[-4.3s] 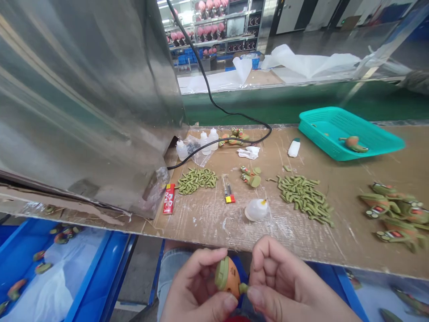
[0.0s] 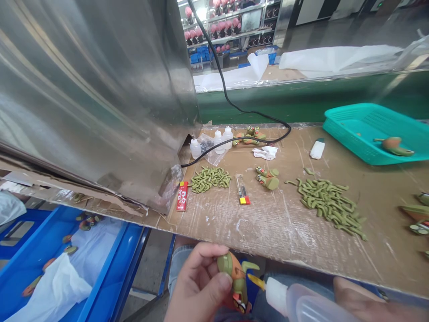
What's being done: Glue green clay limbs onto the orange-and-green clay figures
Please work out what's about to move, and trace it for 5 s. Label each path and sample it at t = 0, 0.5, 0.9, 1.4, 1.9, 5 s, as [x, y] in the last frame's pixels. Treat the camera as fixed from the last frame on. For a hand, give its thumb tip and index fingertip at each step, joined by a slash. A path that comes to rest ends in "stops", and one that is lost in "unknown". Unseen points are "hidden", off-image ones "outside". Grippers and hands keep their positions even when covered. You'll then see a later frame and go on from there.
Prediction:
orange-and-green clay figure: [234, 280] [234, 277] [220, 270] [199, 265] [202, 259] hidden
green clay limb: [250, 266] [250, 264] [235, 257] [212, 252] [213, 246] hidden
left hand: [228, 276]/[224, 253] [228, 268]/[225, 247] [213, 260]/[215, 243] [193, 260]/[195, 244] [197, 250]/[199, 238] [253, 215]/[261, 209]

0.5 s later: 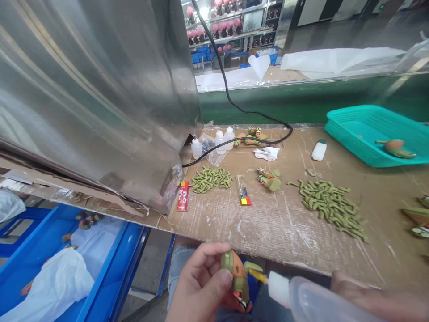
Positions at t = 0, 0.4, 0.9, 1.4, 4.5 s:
orange-and-green clay figure: [237, 279] [223, 271] [201, 267] [204, 260] hidden
green clay limb: [253, 267] [237, 258] [214, 254] [215, 247] hidden
left hand: [230, 270]/[227, 248] [216, 261]/[217, 244] [195, 261]/[197, 245] [199, 251]/[201, 239] [255, 216]/[263, 211]

